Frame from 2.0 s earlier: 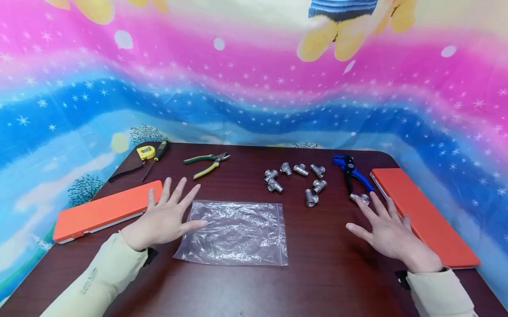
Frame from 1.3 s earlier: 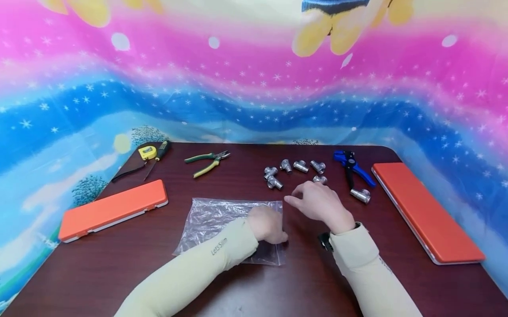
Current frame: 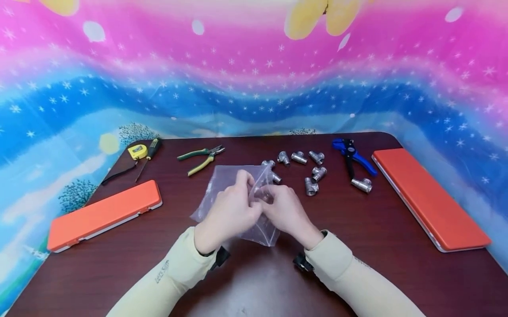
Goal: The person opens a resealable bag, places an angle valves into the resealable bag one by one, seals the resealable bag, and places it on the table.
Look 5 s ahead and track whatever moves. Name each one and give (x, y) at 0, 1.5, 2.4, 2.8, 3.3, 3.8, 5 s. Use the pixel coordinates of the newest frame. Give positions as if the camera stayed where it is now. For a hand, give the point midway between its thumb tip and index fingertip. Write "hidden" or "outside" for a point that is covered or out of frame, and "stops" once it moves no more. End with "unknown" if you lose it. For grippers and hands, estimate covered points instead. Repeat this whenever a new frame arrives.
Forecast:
clear resealable plastic bag: (237, 203) (228, 207) (228, 208) (234, 206) (236, 206) (238, 214) (234, 214)
left hand: (250, 197) (207, 184) (222, 192) (233, 204) (242, 200) (244, 216) (238, 218)
right hand: (251, 200) (250, 196) (257, 206) (258, 208) (261, 210) (275, 193) (273, 184)

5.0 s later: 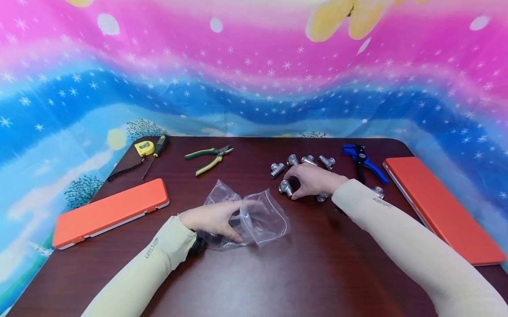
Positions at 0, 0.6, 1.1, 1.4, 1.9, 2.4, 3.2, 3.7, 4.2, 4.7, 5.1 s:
silver angle valve: (286, 188) (273, 206) (254, 209) (253, 218) (253, 221) (252, 220) (252, 222) hidden hidden hidden hidden
silver angle valve: (321, 197) (321, 197) (321, 197) (321, 197) (321, 197) (322, 192) (276, 207) (257, 227) stops
right hand: (284, 188) (273, 207) (252, 212) (258, 208) (318, 191) (312, 191) (269, 207) (249, 215) (324, 177) (323, 179) (316, 183)

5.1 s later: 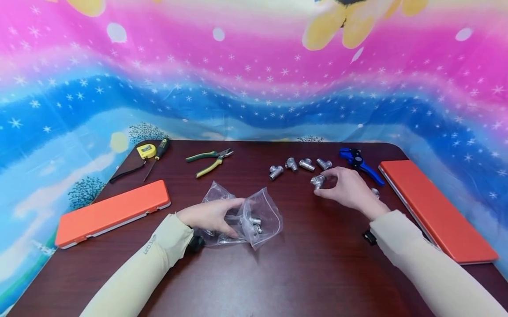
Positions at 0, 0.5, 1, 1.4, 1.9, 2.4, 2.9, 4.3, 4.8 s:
silver angle valve: (318, 182) (270, 209) (252, 212) (252, 213) (252, 212) (252, 211) (252, 211) hidden hidden
silver angle valve: (374, 193) (374, 193) (374, 193) (370, 196) (366, 200) (345, 198) (271, 215) (268, 224) (268, 226)
right hand: (313, 184) (267, 209) (262, 207) (348, 187) (356, 198) (336, 199) (264, 215) (272, 176) (272, 175)

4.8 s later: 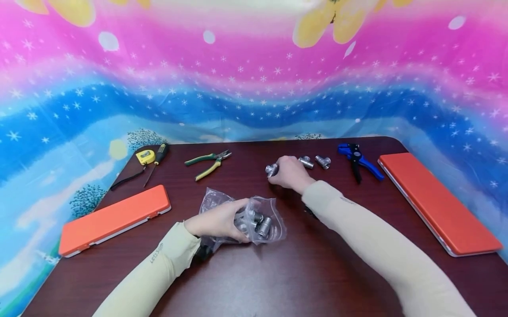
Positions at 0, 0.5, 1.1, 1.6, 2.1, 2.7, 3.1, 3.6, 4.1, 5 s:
silver angle valve: (272, 171) (283, 207) (260, 225) (266, 228) (265, 229) (265, 228) (266, 229) hidden hidden hidden
silver angle valve: (289, 162) (289, 162) (289, 162) (289, 162) (288, 163) (287, 177) (275, 212) (259, 225) hidden hidden
right hand: (270, 175) (280, 209) (253, 213) (296, 167) (285, 164) (284, 180) (273, 214) (249, 218) (309, 173) (316, 164)

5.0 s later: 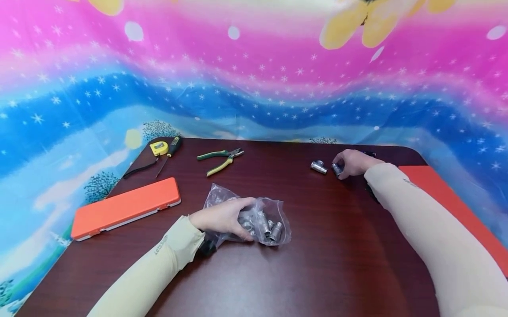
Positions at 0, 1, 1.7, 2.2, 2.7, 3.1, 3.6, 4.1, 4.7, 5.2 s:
silver angle valve: (338, 168) (269, 222) (273, 219) (274, 218) (275, 219) (275, 220) hidden hidden hidden hidden
silver angle valve: (318, 167) (318, 167) (318, 167) (321, 168) (322, 185) (299, 223) (274, 221) hidden hidden hidden
left hand: (253, 221) (254, 222) (254, 222) (254, 222) (254, 222) (254, 222) (254, 222) (254, 221) (273, 195) (279, 209)
right hand: (331, 170) (264, 221) (305, 185) (317, 167) (314, 188) (291, 224) (260, 216) (284, 219) (263, 249) (260, 247)

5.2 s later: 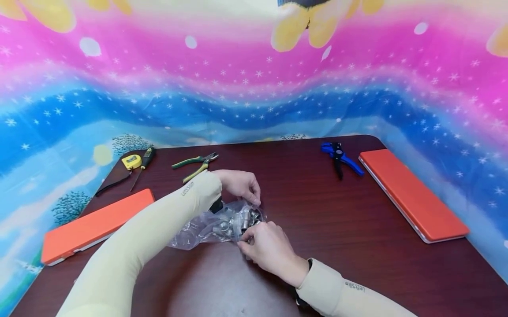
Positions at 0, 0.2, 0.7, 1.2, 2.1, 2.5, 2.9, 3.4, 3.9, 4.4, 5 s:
clear resealable plastic bag: (222, 224) (220, 223) (241, 205) (258, 187) (260, 186) (265, 184) (263, 184) (268, 198) stops
left hand: (253, 205) (251, 197) (231, 153) (220, 146) (222, 151) (224, 152) (224, 152) (254, 171) (259, 176) (261, 177) (255, 173)
right hand: (235, 242) (244, 237) (276, 192) (289, 152) (293, 149) (299, 145) (296, 145) (262, 172) (263, 177) (265, 179) (265, 175)

